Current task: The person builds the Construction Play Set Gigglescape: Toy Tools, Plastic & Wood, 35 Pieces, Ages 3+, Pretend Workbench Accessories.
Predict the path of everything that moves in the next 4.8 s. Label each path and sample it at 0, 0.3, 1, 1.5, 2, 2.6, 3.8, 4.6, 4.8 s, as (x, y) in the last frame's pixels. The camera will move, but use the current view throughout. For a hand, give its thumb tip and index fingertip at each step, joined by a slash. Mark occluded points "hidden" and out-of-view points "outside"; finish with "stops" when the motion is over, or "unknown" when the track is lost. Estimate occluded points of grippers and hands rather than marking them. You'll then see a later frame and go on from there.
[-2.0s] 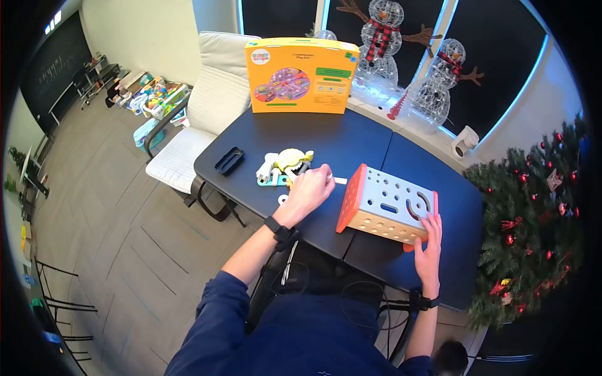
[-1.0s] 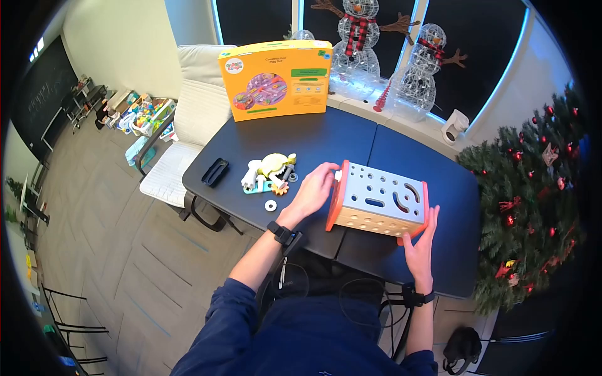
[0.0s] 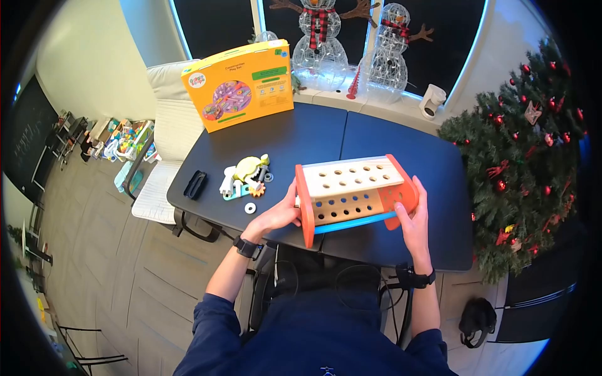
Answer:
wooden toy toolbox with orange ends: (355, 196) (353, 209) (352, 201) (351, 199) stops
white toy bolt: (297, 202) (298, 216) (307, 215) (307, 215) (307, 215) (307, 215) hidden hidden hidden
white toy nut: (250, 208) (250, 208) (250, 208) (253, 207) (324, 215) (326, 209) (321, 212) stops
left hand: (304, 208)/(299, 172) (303, 222)/(308, 204) (292, 218)/(283, 191) (257, 211)/(249, 202) (325, 225)/(323, 208) (297, 181)/(290, 177) (316, 210)/(302, 182) stops
right hand: (402, 199)/(415, 177) (401, 196)/(410, 172) (398, 175)/(402, 161) (400, 170)/(402, 157) (332, 217)/(328, 214) (328, 210)/(331, 206) (325, 215)/(327, 210) (319, 215)/(320, 210) (320, 215)/(321, 211)

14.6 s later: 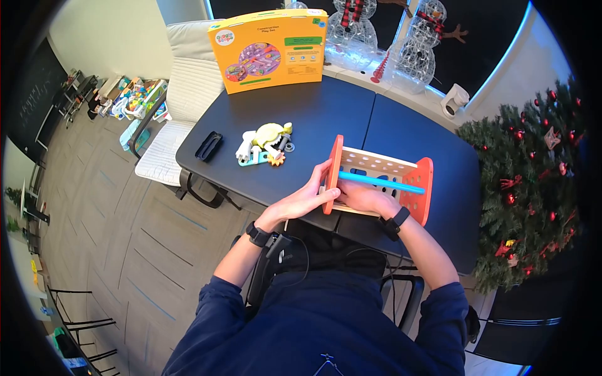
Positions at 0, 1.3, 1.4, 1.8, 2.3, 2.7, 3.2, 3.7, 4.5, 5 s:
wooden toy toolbox with orange ends: (379, 182) (379, 184) (379, 186) (380, 189) (382, 192) (386, 192) (391, 198) (389, 164) (368, 164) (370, 164)
white toy bolt: hidden (324, 193) (323, 192) hidden hidden hidden (332, 197) (328, 172) (321, 135) (321, 135)
left hand: (338, 188)/(331, 160) (323, 197)/(317, 193) (324, 195)/(321, 187) (339, 200)/(327, 160) (341, 210)/(331, 159) (344, 208)/(333, 162) (347, 220)/(342, 163) (337, 170)/(333, 138) (318, 192)/(320, 167) (282, 159)/(277, 151)
right hand: (331, 195)/(328, 188) (329, 197)/(328, 190) (329, 198)/(327, 191) (331, 199)/(329, 194) (331, 200)/(330, 197) (365, 213)/(363, 206) (454, 184)/(426, 177) (436, 191)/(438, 170) (400, 211)/(407, 185) (409, 213)/(410, 199)

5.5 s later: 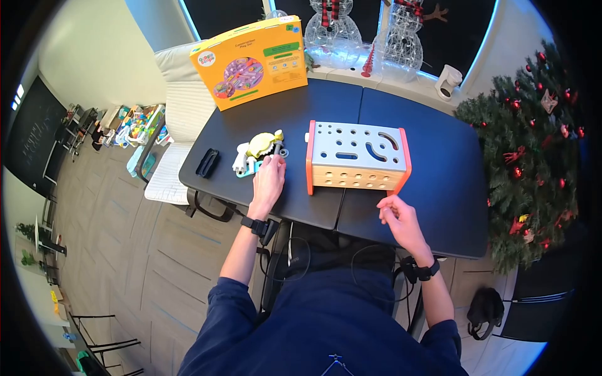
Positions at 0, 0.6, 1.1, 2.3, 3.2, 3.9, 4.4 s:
orange toy gear: (279, 169) (284, 174) (286, 185) (344, 191) (342, 192) (344, 187) (345, 182)
white toy bolt: hidden hidden (283, 180) (339, 204) (344, 186) stops
left hand: (284, 166)/(281, 162) (287, 176)/(277, 166) (290, 185)/(283, 176) (339, 211)/(343, 196) (334, 201)/(337, 180) (341, 197)/(336, 157) (341, 190)/(334, 158)
right hand: (384, 208)/(380, 208) (360, 217)/(356, 218) (347, 216)/(344, 217) (351, 199)/(350, 188) (342, 198)/(343, 185) (345, 194)/(340, 181) (344, 189)/(339, 176)

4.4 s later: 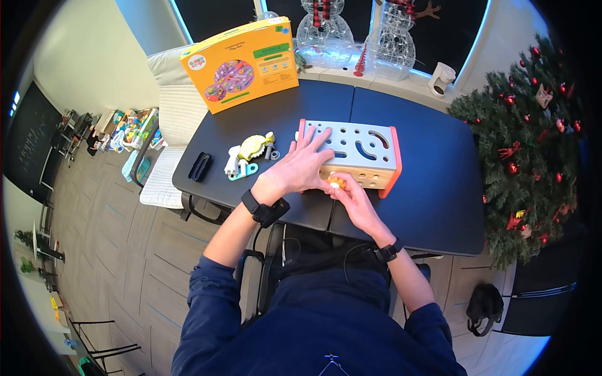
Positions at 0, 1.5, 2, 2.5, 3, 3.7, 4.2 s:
gray toy bolt: (268, 151) (268, 151) (268, 151) (268, 151) (270, 149) (361, 196) (363, 183)
left hand: (332, 191)/(324, 159) (334, 185)/(325, 155) (336, 181)/(330, 154) (266, 157)/(258, 156) (271, 156)/(261, 157) (348, 203)/(348, 184) (341, 220)/(343, 208)
right hand: (335, 190)/(329, 177) (341, 185)/(340, 170) (342, 188)/(344, 174) (344, 202)/(341, 189) (350, 203)/(343, 196) (368, 197)/(363, 190) (368, 193)/(372, 175)

